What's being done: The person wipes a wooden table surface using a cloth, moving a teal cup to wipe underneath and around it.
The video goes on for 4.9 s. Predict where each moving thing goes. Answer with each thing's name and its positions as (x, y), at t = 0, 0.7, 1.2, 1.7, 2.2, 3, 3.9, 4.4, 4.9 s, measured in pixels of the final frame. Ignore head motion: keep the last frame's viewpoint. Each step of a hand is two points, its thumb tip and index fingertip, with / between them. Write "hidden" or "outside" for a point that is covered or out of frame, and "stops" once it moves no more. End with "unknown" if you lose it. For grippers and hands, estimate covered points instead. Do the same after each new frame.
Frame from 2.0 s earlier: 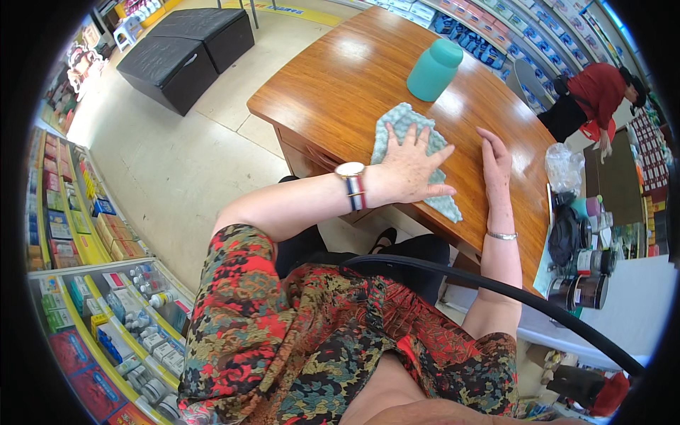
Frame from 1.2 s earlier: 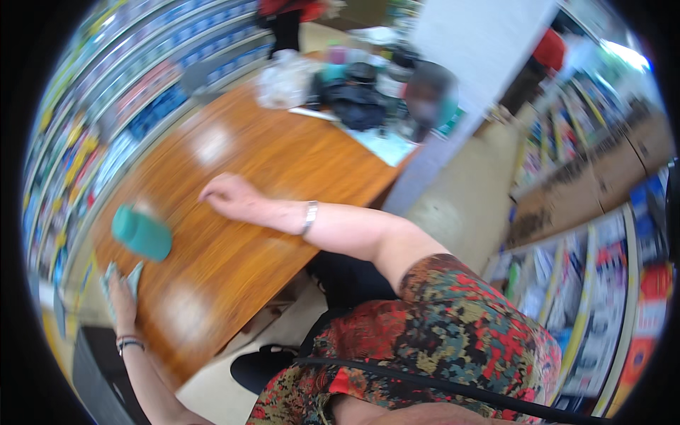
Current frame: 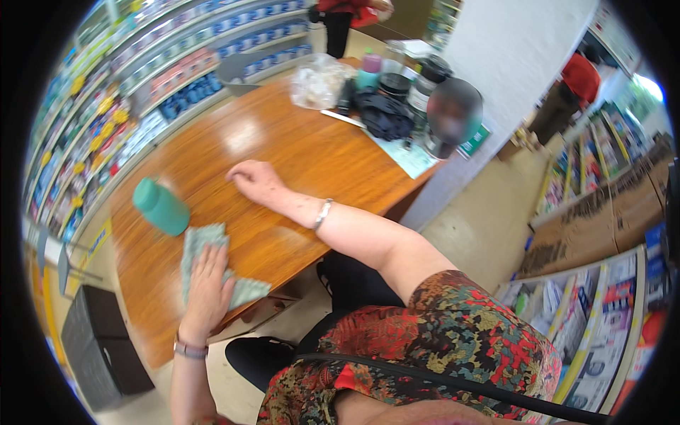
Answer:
light green striped cloth: (210, 266) (151, 321) (267, 202) (264, 189) (272, 184) (194, 147) (287, 86) (299, 130) (330, 174)
teal lidded cup: (161, 207) (161, 207) (161, 207) (161, 207) (157, 210) (154, 207) (153, 206) (155, 213) (150, 218)
left hand: (228, 281)/(222, 246) (163, 314)/(145, 299) (270, 183)/(259, 163) (196, 236)/(198, 231) (169, 217)/(138, 201) (177, 214)/(154, 204) (175, 219)/(152, 209) (173, 213)/(153, 204) (173, 214)/(146, 200)
right hand: (235, 175)/(229, 176) (240, 167)/(233, 167) (253, 167)/(242, 152) (271, 215)/(260, 191) (273, 199)/(257, 180) (190, 156)/(184, 149) (274, 90)/(281, 81) (292, 141)/(288, 125) (338, 192)/(318, 172)

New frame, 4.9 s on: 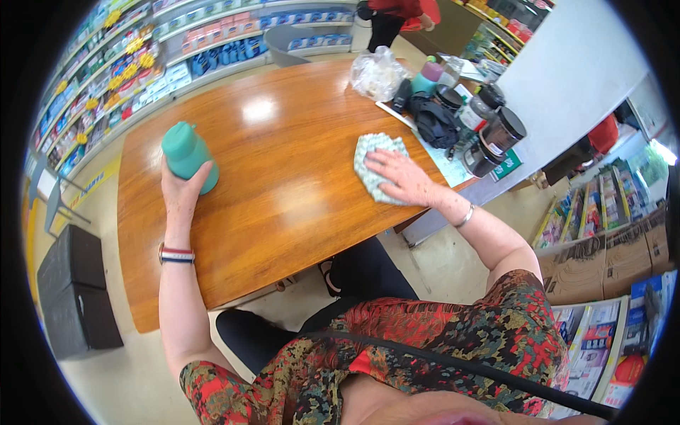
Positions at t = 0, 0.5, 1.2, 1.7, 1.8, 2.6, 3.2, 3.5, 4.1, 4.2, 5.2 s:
light green striped cloth: (380, 166) (349, 97) (304, 204) (362, 126) (350, 113) (334, 181) (360, 134) stops
right hand: (383, 185)/(369, 161) (343, 104)/(338, 91) (315, 221)/(290, 207) (358, 136)/(348, 121) (340, 122)/(334, 107) (342, 199)/(321, 184) (355, 144)/(345, 129) (348, 143)/(340, 127) (351, 144)/(342, 128) stops

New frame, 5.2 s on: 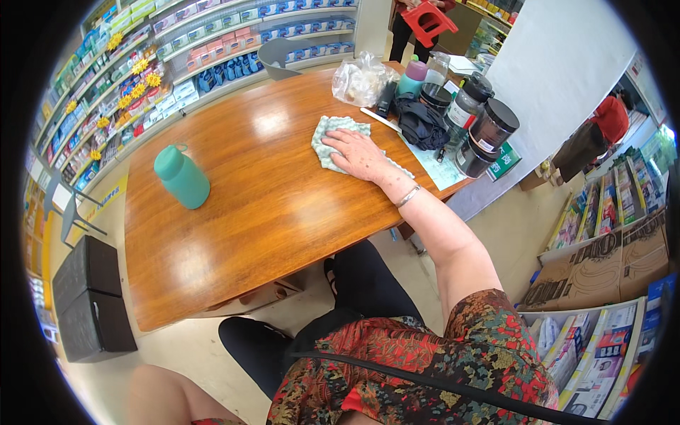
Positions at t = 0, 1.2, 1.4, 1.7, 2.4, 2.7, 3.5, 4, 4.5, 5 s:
light green striped cloth: (341, 142) (343, 152) (343, 151) (343, 152) (336, 151) (351, 133) (364, 150) (267, 160) (308, 100) (189, 128)
right hand: (335, 157)/(327, 141) (333, 165)/(325, 148) (333, 165)/(326, 149) (333, 165)/(325, 148) (334, 163)/(326, 147) (342, 141)/(338, 126) (355, 162)/(343, 146) (269, 175)/(256, 159) (298, 108)/(295, 98) (189, 138)/(183, 131)

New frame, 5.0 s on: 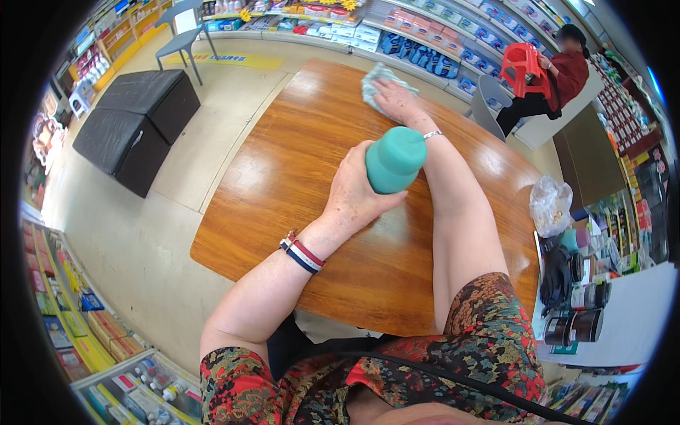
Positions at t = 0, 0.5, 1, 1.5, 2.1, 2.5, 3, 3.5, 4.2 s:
light green striped cloth: (385, 88) (422, 94) (267, 126) (475, 147) (511, 253) (396, 252) (385, 258) (349, 218) (312, 112)
teal lidded cup: (394, 161) (399, 167) (339, 138) (357, 145) (397, 173) (431, 171) stops
left hand: (399, 189)/(378, 146) (414, 201)/(385, 142) (379, 169)/(331, 115) (374, 160)/(340, 120) (408, 182)/(389, 138) (425, 189)/(400, 132) (378, 243)/(356, 200) (349, 224)/(347, 188) (314, 111)/(302, 94)
right hand: (379, 98)/(374, 84) (415, 87)/(415, 81) (266, 133)/(253, 122) (458, 146)/(458, 133) (497, 260)/(500, 238) (391, 273)/(376, 249) (439, 256)/(436, 254) (475, 207)/(464, 210) (486, 205)/(474, 206)

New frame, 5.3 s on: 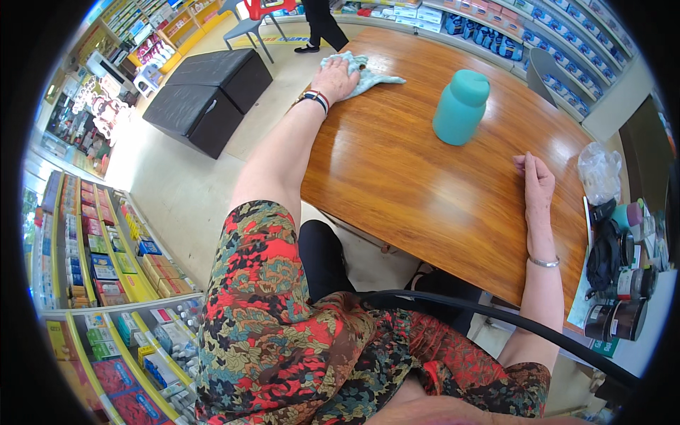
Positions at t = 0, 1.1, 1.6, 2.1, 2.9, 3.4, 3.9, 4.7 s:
light green striped cloth: (353, 74) (471, 242) (340, 122) (340, 155) (501, 147) (489, 228) (487, 191) (568, 240)
left hand: (356, 71)/(345, 58) (474, 252)/(490, 217) (347, 119)/(341, 100) (343, 155)/(340, 127) (515, 155)/(505, 127) (497, 230)/(505, 192) (440, 175)/(453, 153) (422, 195)/(433, 189)
right hand: (526, 154)/(515, 158) (530, 144)/(518, 145) (537, 146)/(526, 147) (531, 140)/(523, 136) (544, 141)/(532, 140) (517, 146)/(508, 145) (478, 204)/(488, 176) (559, 243)/(566, 225)

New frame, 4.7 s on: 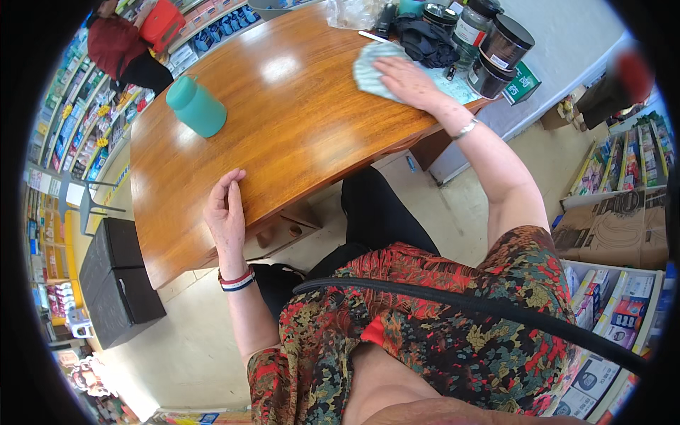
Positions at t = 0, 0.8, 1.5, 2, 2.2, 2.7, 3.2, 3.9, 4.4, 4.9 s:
light green striped cloth: (382, 70) (338, 63) (319, 85) (303, 130) (278, 129) (339, 67) (325, 135) (169, 161) (165, 260) (281, 137)
left hand: (231, 183)/(235, 172) (181, 246)/(192, 212) outside outside (166, 407)/outside outside outside (256, 300)/(244, 297) (264, 297)/(247, 298) (186, 309)/(167, 307)
right hand: (376, 80)/(370, 65) (340, 71)/(330, 60) (327, 94)/(310, 83) (317, 138)/(292, 125) (290, 132)/(267, 124) (338, 73)/(326, 62) (339, 148)/(313, 131) (168, 173)/(160, 165) (174, 266)/(163, 270) (300, 145)/(279, 145)

